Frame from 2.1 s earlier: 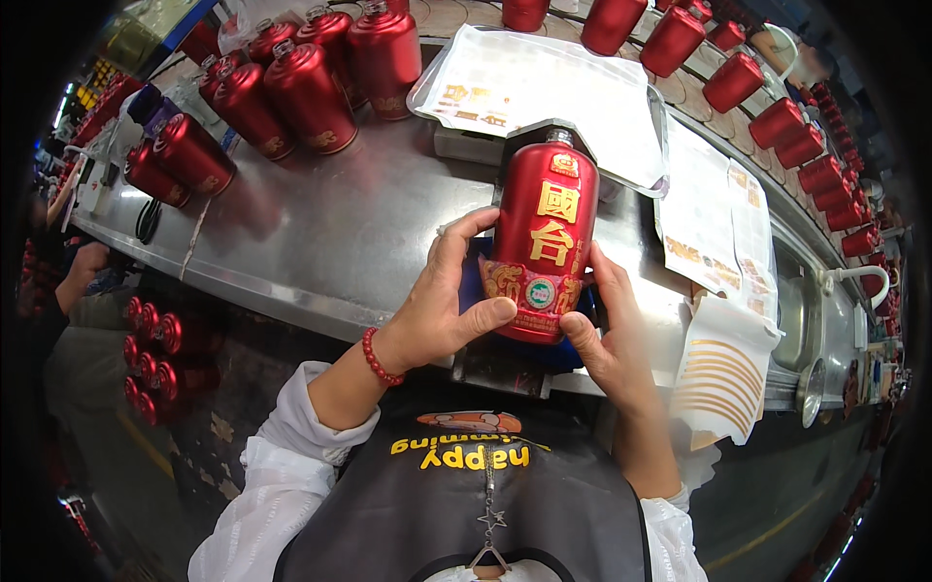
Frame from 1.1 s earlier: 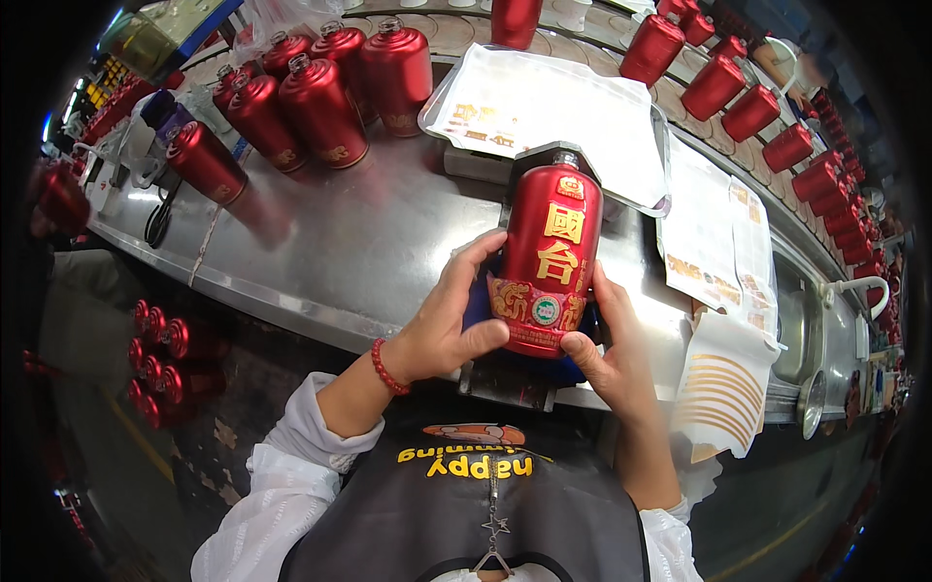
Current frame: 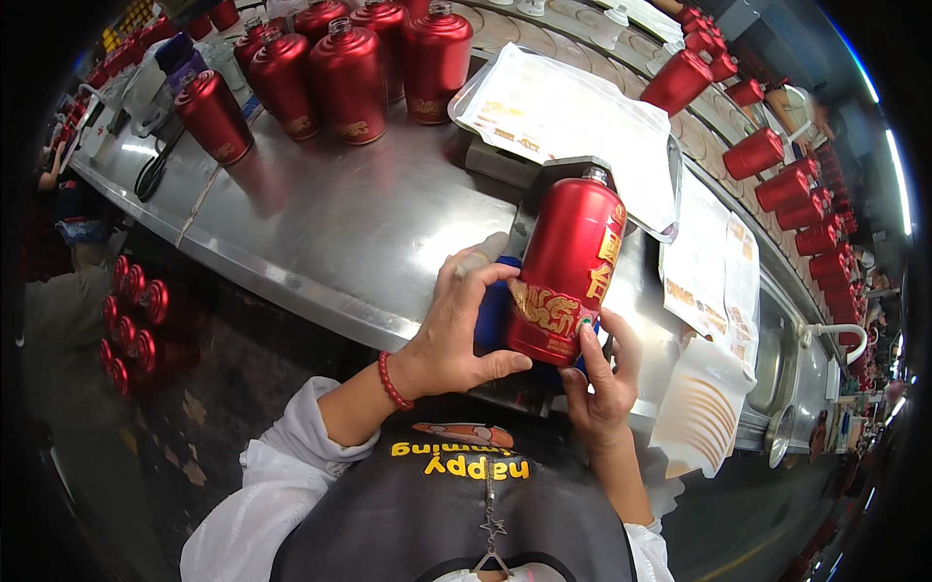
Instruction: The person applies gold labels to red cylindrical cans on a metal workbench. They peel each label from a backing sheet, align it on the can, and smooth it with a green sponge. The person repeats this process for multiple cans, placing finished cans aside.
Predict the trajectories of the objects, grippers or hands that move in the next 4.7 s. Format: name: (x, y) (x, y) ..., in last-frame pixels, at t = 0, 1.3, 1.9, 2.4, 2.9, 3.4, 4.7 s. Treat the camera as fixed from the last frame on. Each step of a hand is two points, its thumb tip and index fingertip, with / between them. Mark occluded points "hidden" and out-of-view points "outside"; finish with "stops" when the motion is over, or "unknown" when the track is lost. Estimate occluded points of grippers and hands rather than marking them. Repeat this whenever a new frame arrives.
dark green smoothing pad: hidden hidden hidden (598, 331) (599, 334) (600, 353) (590, 360)
left hand: (532, 361)/(512, 274) (540, 352)/(546, 270) (537, 357)/(517, 254) (540, 354)/(528, 254) (528, 354)/(504, 252) (535, 350)/(577, 318) (532, 355)/(569, 324)
right hand: (561, 366)/(575, 328) (559, 367)/(572, 325) (553, 366)/(582, 319) (600, 317)/(619, 282) (610, 319)/(610, 305) (612, 333)/(609, 320) (593, 341)/(590, 326)

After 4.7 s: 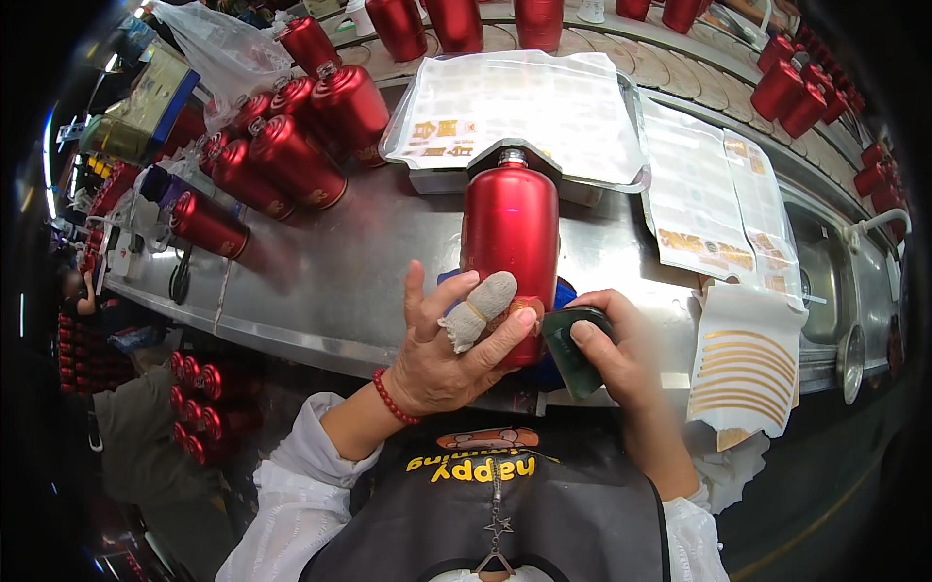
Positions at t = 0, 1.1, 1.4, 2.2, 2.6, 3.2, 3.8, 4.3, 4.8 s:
dark green smoothing pad: (575, 348) (578, 349) (579, 347) (563, 317) (573, 288) (513, 373) (531, 381) (564, 345) (566, 345)
left hand: (514, 356)/(530, 318) (524, 367)/(533, 318) (527, 362)/(533, 303) (495, 365)/(473, 306) (508, 355)/(457, 263) (516, 353)/(465, 256) (516, 355)/(462, 249) (502, 332)/(457, 239) (498, 330)/(458, 240)
right hand: (571, 327)/(568, 311) (576, 328)/(572, 313) (577, 325)/(576, 311) (563, 291)/(571, 280) (574, 298)/(576, 278) (529, 395)/(518, 377) (551, 398)/(538, 378) (567, 330)/(575, 323) (563, 326)/(573, 323)

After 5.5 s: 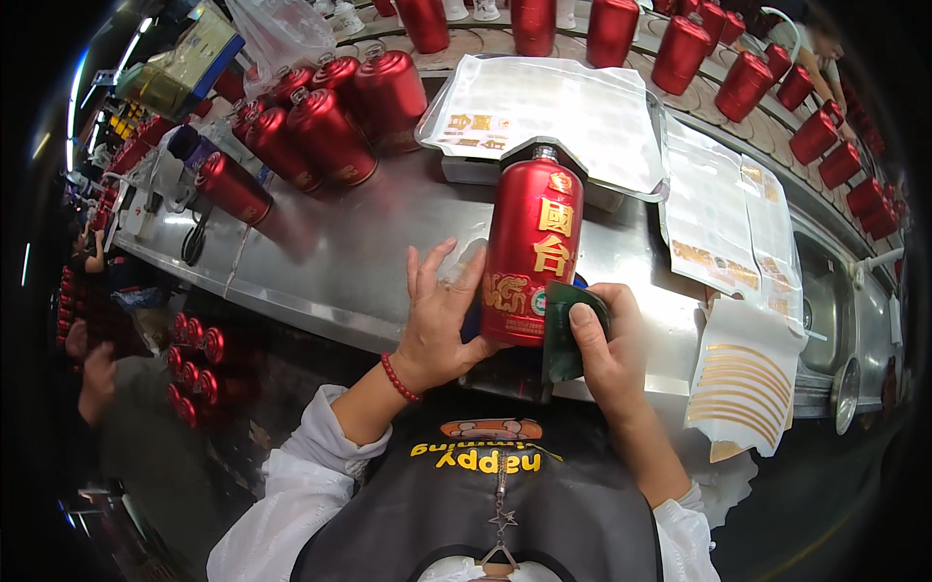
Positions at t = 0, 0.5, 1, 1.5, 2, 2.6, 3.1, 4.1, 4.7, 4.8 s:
dark green smoothing pad: (569, 327) (564, 317) (563, 308) hidden hidden hidden hidden hidden hidden hidden
thin gold label strip: (753, 351) (753, 351) (753, 351) (753, 351) (753, 351) (753, 351) (753, 351) (753, 351) (750, 359) (725, 348)
left hand: (511, 340)/(483, 249) (526, 345)/(486, 238) (514, 290)/(496, 220) (474, 298)/(479, 244) (517, 336)/(478, 240) (620, 394)/(645, 371) (698, 329)/(692, 319) (689, 338)/(679, 326) (688, 334)/(682, 325) (690, 339)/(687, 330)
right hand: (575, 306)/(581, 301) (565, 292)/(572, 275) (573, 283)/(575, 254) (503, 274)/(511, 268) (728, 323)/(717, 300) (733, 366)/(727, 340) (747, 362)/(749, 328) (732, 353)/(723, 329) (734, 360)/(731, 337) (725, 355)/(724, 335)

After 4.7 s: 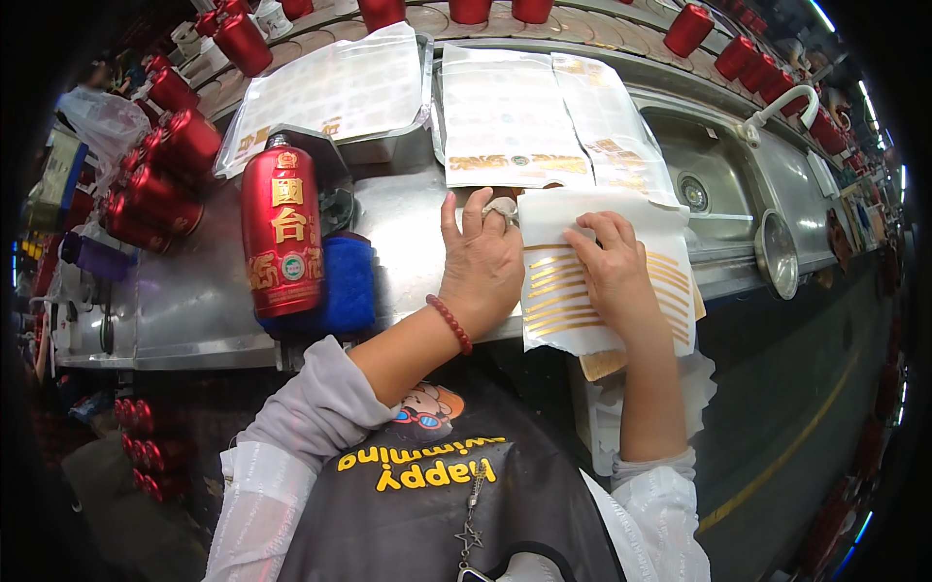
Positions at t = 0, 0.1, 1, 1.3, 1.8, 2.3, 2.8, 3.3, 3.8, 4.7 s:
thin gold label strip: (597, 249) (551, 248) (339, 308) (327, 313) (295, 317) (241, 342) (262, 312) (262, 311) (268, 310) (286, 303)
left hand: (515, 251)/(506, 243) (513, 254)/(507, 246) (295, 312)/(240, 264) (299, 312)/(255, 263) (298, 317)/(239, 273) (272, 329)/(282, 318) (285, 310)/(277, 311) (279, 304)/(274, 302) (284, 299)/(269, 281) (304, 334)/(309, 329)
right hand: (589, 258)/(572, 236) (569, 256)/(555, 235) (391, 313)/(388, 307) (377, 321)/(372, 315) (348, 328)/(341, 317) (301, 341)/(293, 333) (313, 301)/(328, 295) (317, 301)/(335, 294) (324, 301)/(344, 296) (335, 286)/(362, 294)

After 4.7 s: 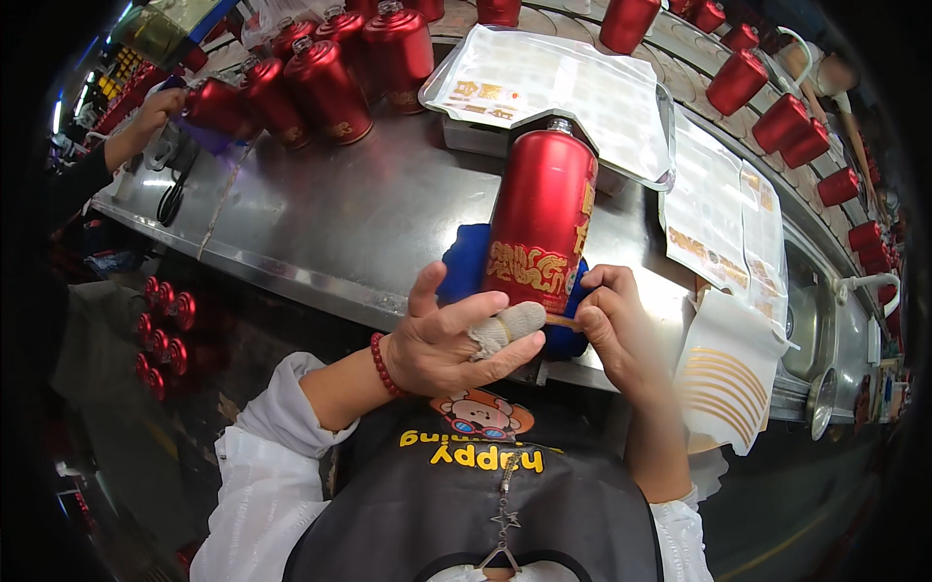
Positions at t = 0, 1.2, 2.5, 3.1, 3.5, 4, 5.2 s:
left hand: (504, 334)/(536, 342) (491, 336)/(501, 344) (495, 325)/(502, 326) (496, 308)/(479, 229) (506, 301)/(491, 229) (481, 313)/(478, 279) (489, 333)/(507, 343)
right hand: (581, 312)/(582, 323) (586, 332)/(602, 335) (593, 332)/(609, 337) (607, 361)/(629, 359) (623, 378)/(646, 371) (612, 336)/(628, 343) (591, 333)/(607, 338)

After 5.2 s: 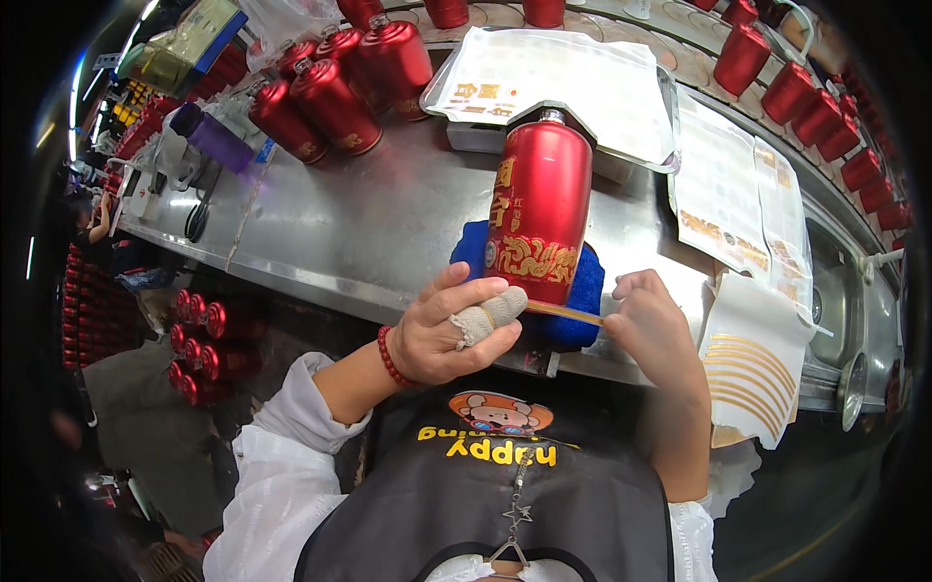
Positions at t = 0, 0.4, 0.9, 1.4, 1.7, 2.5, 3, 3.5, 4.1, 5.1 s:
thin gold label strip: (556, 311) (579, 313) (554, 309) (543, 304) (548, 307) (544, 306) (532, 303) stops
left hand: (498, 325)/(514, 333) (530, 304)/(550, 297) (499, 327)/(511, 335) (521, 299)/(531, 277) (499, 326)/(513, 333) (497, 325)/(509, 335) (519, 308)/(522, 268) (531, 296)/(500, 215) (540, 301)/(498, 202) (538, 299)/(493, 203)
right hand: (603, 323)/(621, 327) (600, 315)/(617, 322) (590, 313)/(608, 316) (579, 311)/(602, 314) (581, 312)/(599, 313) (569, 307)/(591, 307) (584, 315)/(586, 298) (572, 340)/(553, 302) (563, 349)/(547, 308) (566, 348)/(548, 307)

